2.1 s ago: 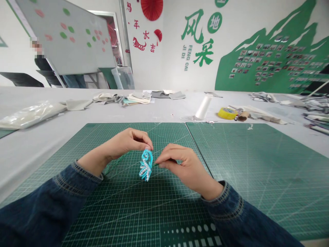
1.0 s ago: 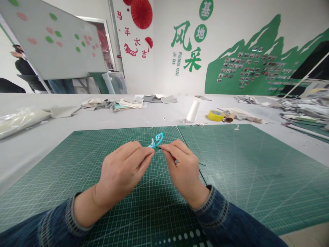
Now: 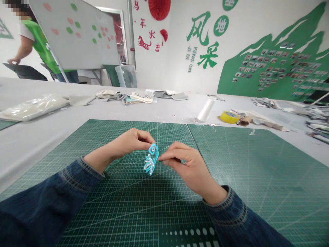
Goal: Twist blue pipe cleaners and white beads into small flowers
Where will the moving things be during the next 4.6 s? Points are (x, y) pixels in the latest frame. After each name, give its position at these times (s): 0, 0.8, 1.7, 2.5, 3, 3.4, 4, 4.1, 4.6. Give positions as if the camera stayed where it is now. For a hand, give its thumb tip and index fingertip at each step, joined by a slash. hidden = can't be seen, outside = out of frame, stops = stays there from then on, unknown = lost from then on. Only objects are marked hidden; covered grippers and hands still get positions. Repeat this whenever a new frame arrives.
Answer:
blue and white beaded flower on green stem: (152, 160) (174, 134) (159, 151) (153, 158) (143, 172) (170, 136) (190, 126) (193, 125) (221, 118)
thin green thread: (114, 165) hidden hidden hidden (100, 175) hidden hidden hidden hidden
left hand: (154, 147)/(155, 150) (166, 151)/(168, 153) (161, 142)/(162, 143) (155, 143)/(154, 148) (147, 154)/(148, 156) (160, 144)/(165, 141) (144, 133)/(150, 131) (132, 127)/(140, 124) (105, 126)/(119, 126)
right hand: (164, 158)/(158, 161) (184, 143)/(176, 141) (170, 153)/(162, 152) (166, 158)/(158, 159) (160, 167)/(150, 173) (174, 145)/(173, 141) (189, 136)/(187, 132) (191, 136)/(189, 131) (217, 127)/(218, 123)

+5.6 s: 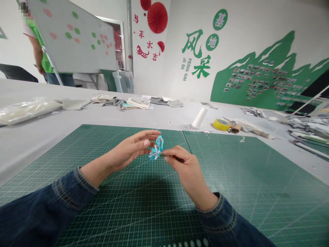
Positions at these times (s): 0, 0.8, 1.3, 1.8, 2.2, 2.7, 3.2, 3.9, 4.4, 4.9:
blue and white beaded flower on green stem: (157, 149) (166, 142) (167, 142) (169, 141) (173, 138) (170, 140) (170, 140) (168, 142) (168, 142) (160, 144)
left hand: (152, 142)/(158, 138) (160, 156)/(164, 147) (166, 159)/(165, 165) (165, 163)/(166, 167) (147, 133)/(146, 158) (135, 127)/(135, 161) (137, 131)/(155, 129) (164, 156)/(167, 159) (163, 160)/(168, 160) (161, 160)/(162, 159)
right hand: (165, 157)/(161, 155) (171, 153)/(169, 149) (176, 152)/(170, 149) (178, 150)/(172, 148) (179, 148)/(175, 146) (175, 151)/(172, 148) (173, 152)/(171, 148) (172, 153)/(169, 150) (171, 153)/(169, 150) (170, 157)/(164, 160)

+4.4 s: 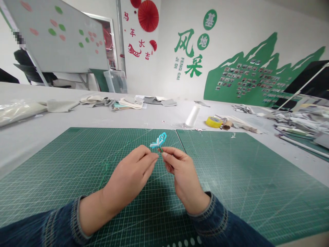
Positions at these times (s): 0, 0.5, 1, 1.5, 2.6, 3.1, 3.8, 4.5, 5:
blue and white beaded flower on green stem: (159, 142) (151, 145) (133, 178) (158, 141) hidden (135, 175) (139, 164) (155, 146) (149, 149)
left hand: (154, 160)/(159, 160) (151, 161)/(153, 160) (141, 157)/(142, 162) (151, 155)/(149, 158) (147, 157)/(149, 160) (138, 162)/(138, 169) (141, 170)/(141, 169) (151, 165)/(154, 162) (147, 159)/(149, 160)
right hand: (162, 153)/(161, 150) (161, 157)/(156, 160) (148, 171)/(142, 177) (160, 155)/(161, 155) (159, 158)/(153, 162) (151, 170)/(143, 175) (149, 169)/(148, 169) (162, 155)/(158, 156) (159, 159)/(154, 163)

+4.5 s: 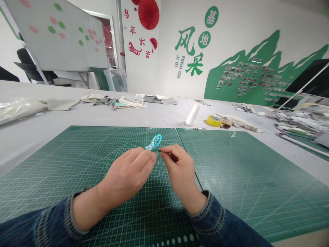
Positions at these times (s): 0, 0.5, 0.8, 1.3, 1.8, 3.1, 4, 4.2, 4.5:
blue and white beaded flower on green stem: (155, 144) (150, 147) (141, 165) (139, 160) (153, 142) (131, 176) (154, 144) (148, 153) (137, 169)
thin green thread: (108, 165) (106, 168) (104, 170) (102, 173) hidden (99, 179) hidden hidden hidden
left hand: (151, 162)/(154, 159) (148, 157)/(150, 158) (145, 153)/(145, 155) (138, 154)/(138, 155) (147, 158)/(145, 159) (139, 158)/(139, 161) (151, 160)/(153, 161) (147, 157)/(148, 159) (142, 154)/(142, 160)
right hand: (163, 153)/(159, 154) (159, 157)/(154, 161) (154, 162)/(149, 166) (148, 168)/(147, 167) (159, 154)/(159, 150) (149, 169)/(142, 174) (162, 154)/(158, 155) (158, 158)/(152, 162) (153, 163)/(146, 168)

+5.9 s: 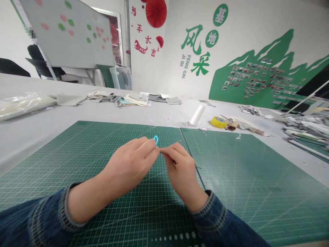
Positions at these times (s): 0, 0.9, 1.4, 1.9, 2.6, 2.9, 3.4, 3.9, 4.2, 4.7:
blue and white beaded flower on green stem: (156, 141) (137, 169) (159, 140) (158, 140) (157, 143) (161, 148) (162, 150) (165, 159) (165, 156) (154, 140)
left hand: (152, 155)/(155, 155) (143, 161)/(144, 162) (160, 154)/(158, 157) (161, 151)/(161, 153) (161, 150)/(160, 149) (163, 155)/(162, 157) (164, 158)/(160, 161) (166, 170)/(162, 172) (166, 168)/(162, 170) (161, 149)/(158, 153)
right hand: (166, 152)/(157, 151) (152, 167)/(148, 169) (166, 150)/(164, 148) (167, 151)/(165, 155) (163, 151)/(162, 147) (168, 150)/(164, 147) (166, 153)/(163, 144) (166, 151)/(165, 151) (170, 145)/(167, 144) (160, 151)/(158, 159)

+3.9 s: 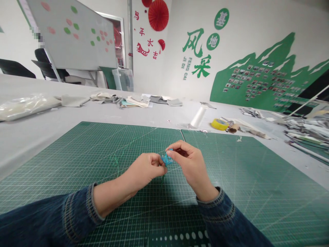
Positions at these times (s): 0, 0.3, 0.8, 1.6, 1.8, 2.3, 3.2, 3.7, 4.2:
blue and white beaded flower on green stem: (167, 159) (167, 157) (156, 141) (160, 141) (161, 140) (148, 160) (168, 137) (156, 144) (142, 164)
left hand: (168, 170)/(164, 172) (168, 169)/(164, 170) (163, 150)/(160, 154) (160, 154)/(158, 155) (158, 157)/(158, 157) (151, 146)/(151, 147) (161, 156)/(159, 158) (156, 156)/(161, 155) (151, 149)/(150, 151)
right hand: (168, 152)/(167, 152) (172, 146)/(169, 145) (162, 152)/(160, 159) (167, 150)/(165, 152) (169, 150)/(165, 152) (160, 160)/(156, 162) (175, 148)/(171, 148) (169, 153)/(162, 155) (158, 163)/(152, 166)

